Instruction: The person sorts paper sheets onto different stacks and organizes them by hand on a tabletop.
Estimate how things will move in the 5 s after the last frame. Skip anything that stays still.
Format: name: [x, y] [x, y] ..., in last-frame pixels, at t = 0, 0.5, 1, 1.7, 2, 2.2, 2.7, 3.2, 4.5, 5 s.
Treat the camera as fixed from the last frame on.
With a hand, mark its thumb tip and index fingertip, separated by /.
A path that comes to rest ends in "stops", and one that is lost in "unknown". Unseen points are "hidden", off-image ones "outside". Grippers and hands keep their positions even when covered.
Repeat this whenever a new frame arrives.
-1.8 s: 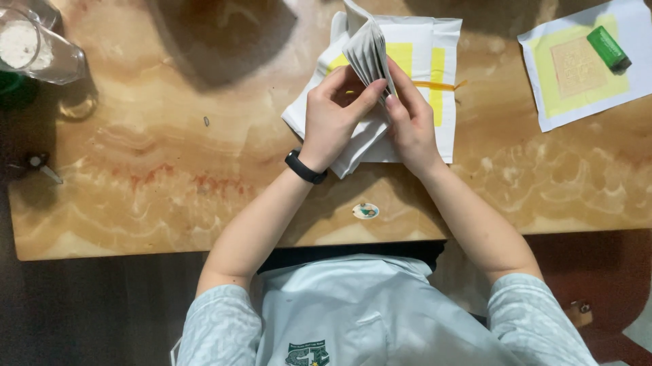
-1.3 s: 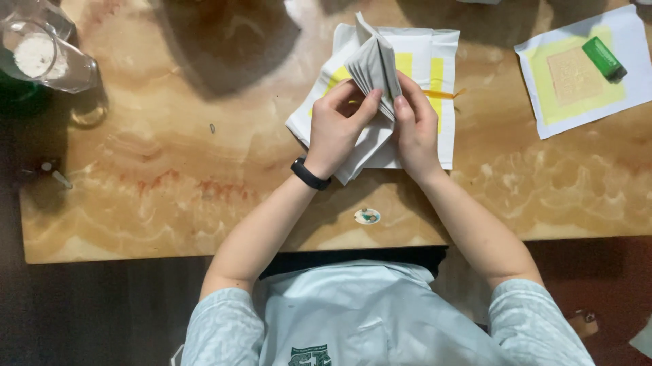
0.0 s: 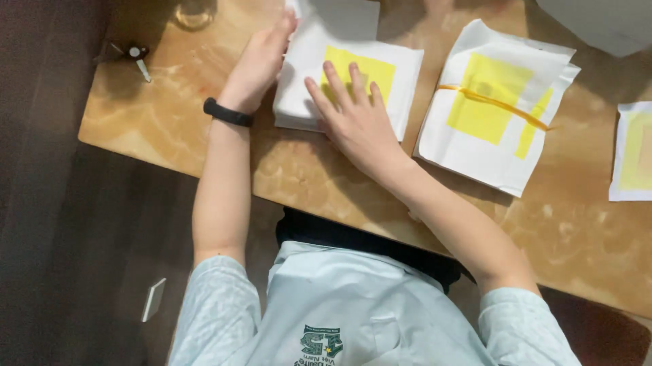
sheaf of white papers with yellow squares: [351, 83] [341, 63] [342, 64] [382, 61] [382, 61] [382, 61] [381, 64] [365, 62] [333, 81] [330, 80]
left hand: [288, 19]/[307, 31] [282, 46]/[273, 10] [280, 48]/[260, 7] [450, 121]/[466, 110] [433, 117]/[451, 108] [359, 91]/[375, 87] [357, 97]/[359, 80] [362, 60]/[379, 32] [335, 110]/[335, 80] [298, 26]/[295, 20]
right hand: [339, 105]/[315, 72] [349, 133]/[354, 98] [351, 132]/[357, 101] [507, 134]/[514, 109] [537, 137]/[548, 115] [545, 146]/[559, 124] outside [448, 174]/[446, 154] [365, 113]/[360, 84] [362, 157]/[343, 119]

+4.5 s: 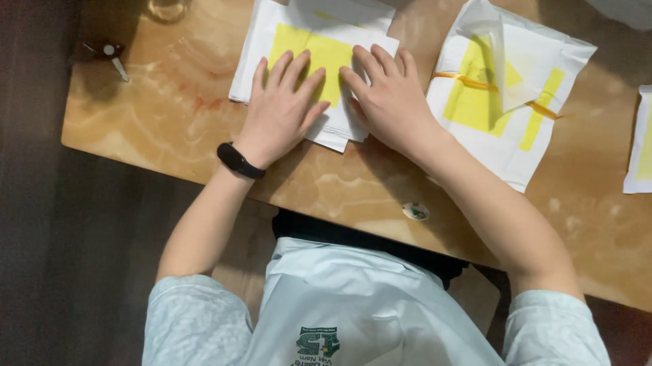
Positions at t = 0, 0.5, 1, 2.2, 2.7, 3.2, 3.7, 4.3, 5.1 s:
sheaf of white papers with yellow squares: [311, 71] [310, 70] [322, 67] [324, 53] stops
sheaf of white papers with yellow squares: hidden hidden hidden [508, 103] [529, 126] [560, 151] [507, 179] [497, 174] [624, 189]
left hand: [321, 101]/[318, 68] [276, 8]/[273, 1] unknown
right hand: [354, 102]/[347, 70] [353, 150]/[329, 111] [366, 137]/[352, 99] [546, 158]/[560, 127] [516, 176]/[523, 163] [589, 178]/[600, 167] [524, 224]/[524, 212] [509, 219]/[515, 207] outside

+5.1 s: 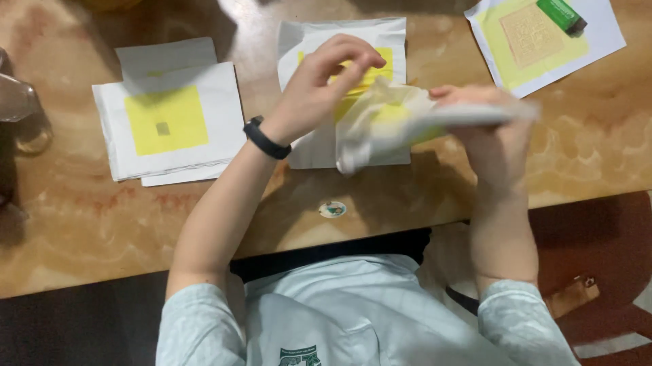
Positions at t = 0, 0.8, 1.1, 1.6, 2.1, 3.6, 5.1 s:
sheaf of white papers with yellow squares: [423, 124] [330, 36] [312, 28] [319, 38] [317, 40] [320, 55] [339, 54]
left hand: [363, 62]/[371, 59] [335, 33]/[343, 12] [322, 53]/[315, 13] [333, 65]/[307, 11] [327, 59]/[310, 15] [328, 56]/[299, 10] [319, 57]/[306, 13]
right hand: [452, 121]/[446, 104] [339, 63]/outside [325, 89]/outside [336, 93]/[333, 10] [335, 90]/[332, 11] [350, 74]/[329, 16] [364, 59]/[338, 16]

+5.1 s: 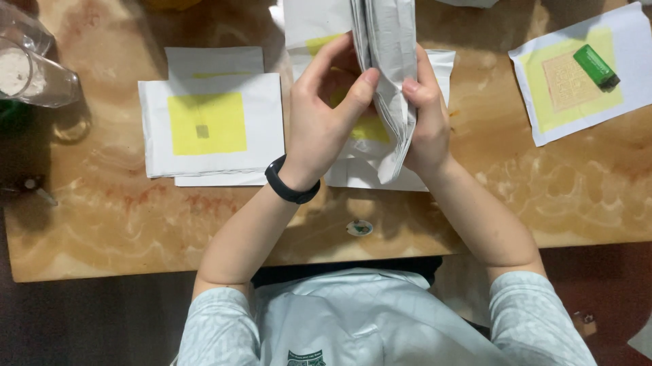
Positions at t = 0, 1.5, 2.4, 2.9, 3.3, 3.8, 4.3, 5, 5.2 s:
sheaf of white papers with yellow squares: [389, 76] [379, 77] [390, 95] [369, 64] [247, 109] [222, 107] [242, 101] stops
sheaf of white papers with yellow squares: hidden hidden [212, 116] [235, 49] stops
left hand: [374, 77]/[364, 36] [365, 76]/[354, 33] [178, 105]/[176, 80] [127, 69]/[134, 58] [162, 78]/[177, 72] [154, 99]/[135, 81] [248, 264]/[260, 271] [271, 252]/[274, 258] [268, 257]/[267, 262]
right hand: [412, 83]/[390, 41] [378, 107]/[386, 36] [424, 81]/[411, 57] [404, 57]/[397, 21] [255, 174]/[227, 134] [269, 183]/[251, 156] [448, 234]/[438, 239] [414, 238]/[412, 240] [422, 248]/[422, 247]

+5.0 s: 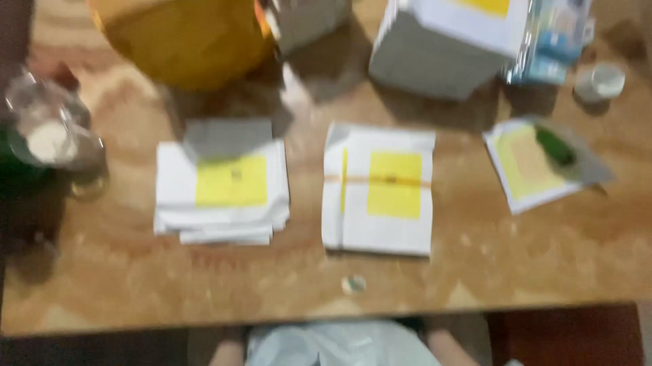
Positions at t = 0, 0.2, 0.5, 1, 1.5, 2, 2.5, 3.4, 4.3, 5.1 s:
sheaf of white papers with yellow squares: hidden hidden hidden [403, 146] [409, 148] [399, 175] [400, 215] [412, 103] [382, 132] [370, 178]
left hand: [262, 288]/[265, 294] [259, 294]/[258, 299] [331, 359]/[339, 340] [392, 207]/[379, 171] [370, 167]/[364, 141] [370, 197]/[366, 178] [380, 210]/[382, 180] [416, 147]/[423, 107] [406, 140]/[387, 82] [378, 175]/[371, 151]
right hand: [407, 278]/[405, 280] [414, 287]/[414, 286] [437, 312]/[424, 303] [430, 172]/[440, 152] [438, 173]/[446, 151] [411, 225]/[418, 214] [454, 217]/[439, 209] [405, 166]/[442, 87] [407, 156]/[408, 94] [393, 181]/[386, 154]

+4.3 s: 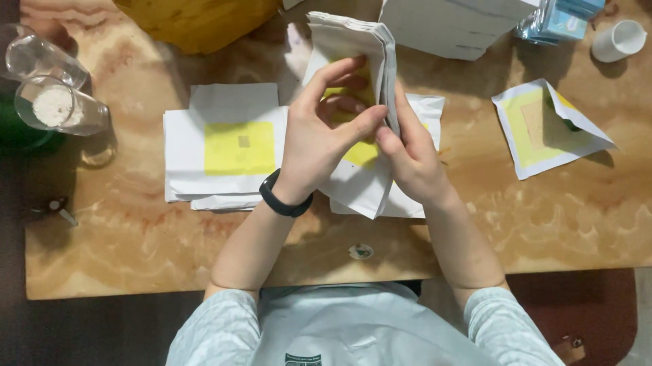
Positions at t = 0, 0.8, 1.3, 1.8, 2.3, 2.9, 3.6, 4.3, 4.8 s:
sheaf of white papers with yellow squares: [362, 112] [357, 160] [356, 165] [354, 164] [352, 164] [350, 163] [348, 163] [355, 166] [367, 162]
sheaf of white papers with yellow squares: hidden hidden hidden hidden hidden hidden hidden [293, 166] [192, 158]
left hand: [379, 114]/[360, 60] [362, 155]/[356, 133] [359, 156]/[353, 134] [366, 160]/[352, 133] [363, 158]/[350, 132] [361, 159]/[348, 132] [357, 159]/[345, 133] [291, 185]/[283, 160] [240, 130]/[233, 114]
right hand: [382, 131]/[382, 73] [377, 161]/[371, 137] [371, 165]/[366, 139] [368, 169]/[366, 142] [365, 168]/[362, 141] [364, 167]/[359, 144] [366, 166]/[360, 141] [380, 167]/[374, 148] [392, 160]/[383, 146]

